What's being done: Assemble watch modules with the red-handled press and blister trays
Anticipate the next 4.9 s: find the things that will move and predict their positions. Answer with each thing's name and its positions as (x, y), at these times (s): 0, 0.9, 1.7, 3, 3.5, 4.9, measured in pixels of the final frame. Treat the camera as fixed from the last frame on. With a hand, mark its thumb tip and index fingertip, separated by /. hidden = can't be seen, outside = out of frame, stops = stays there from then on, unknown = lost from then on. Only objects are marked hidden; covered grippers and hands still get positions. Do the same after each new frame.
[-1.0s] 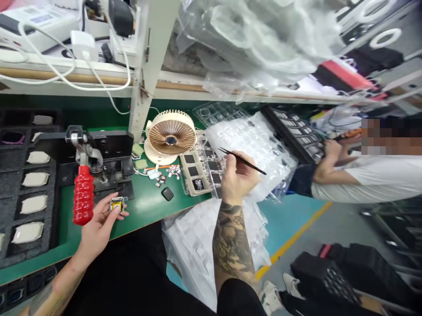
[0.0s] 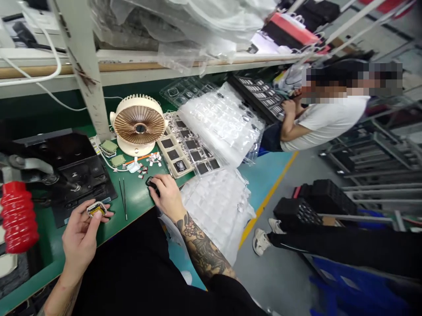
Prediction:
watch module with yellow battery: (97, 210) (98, 210) (102, 209) hidden (92, 216) (91, 216)
left hand: (102, 212)/(96, 202) (103, 210)/(97, 205) (100, 213)/(101, 207) (108, 215)/(110, 219) (103, 215)/(97, 211) (95, 221)/(90, 202)
right hand: (151, 188)/(149, 182) (192, 145)/(188, 144) (174, 137)/(174, 134) (111, 223)/(99, 213) (124, 229)/(118, 217) (109, 214)/(103, 204)

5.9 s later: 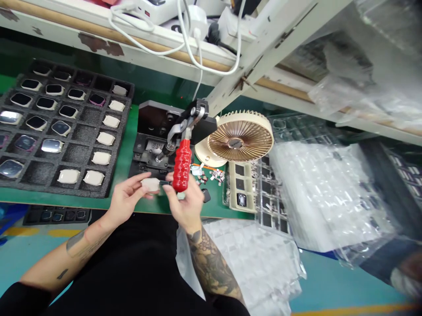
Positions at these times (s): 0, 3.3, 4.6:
watch module with yellow battery: (151, 185) (76, 153) (76, 153)
watch module with yellow battery: (51, 145) (95, 171) (157, 183)
left hand: (149, 187)/(151, 175) (93, 172)/(98, 161) (160, 186)/(158, 175)
right hand: (169, 186)/(168, 178) (177, 190)/(176, 178) (173, 196)/(171, 190)

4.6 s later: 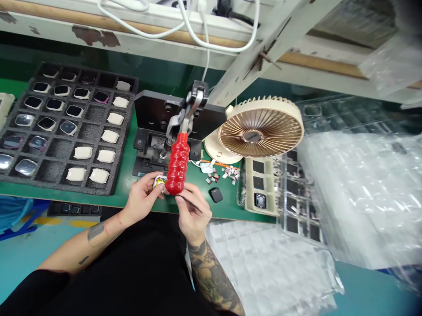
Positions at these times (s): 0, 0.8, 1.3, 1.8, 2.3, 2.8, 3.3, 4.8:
black tweezers: (191, 202) (205, 203) (298, 233) (227, 207) (188, 189) stops
left hand: (164, 185)/(163, 174) (161, 184)/(160, 173) (163, 183)/(160, 171) (165, 189)/(163, 184) (166, 193)/(164, 184) (164, 186)/(162, 172) (162, 187)/(160, 171) (168, 192)/(164, 177)
right hand: (178, 196)/(175, 190) (190, 196)/(188, 191) (292, 228)/(277, 229) (228, 202)/(224, 194) (267, 203)/(270, 196) (270, 200)/(273, 195) (209, 196)/(212, 189) (314, 199)/(304, 189)

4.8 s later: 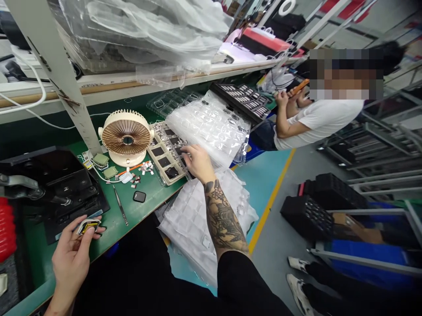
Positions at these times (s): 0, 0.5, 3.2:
right hand: (184, 154)/(178, 151) (152, 140)/(150, 141) (157, 109)/(144, 104)

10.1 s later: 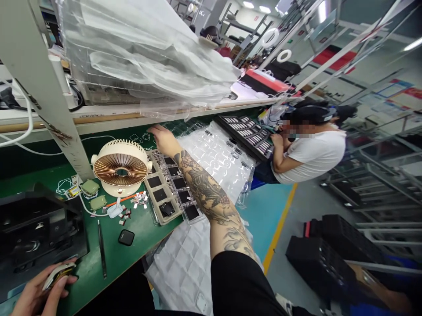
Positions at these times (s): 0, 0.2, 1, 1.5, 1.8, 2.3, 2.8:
watch module with yellow battery: hidden (57, 277) (72, 268) (82, 267) (83, 266) (80, 264) (69, 272)
right hand: (157, 138)/(146, 133) (162, 154)/(156, 154) (159, 203)/(157, 196) (148, 168)/(147, 167) (146, 167)/(146, 167) (154, 189)/(148, 186) (91, 255)/(87, 251)

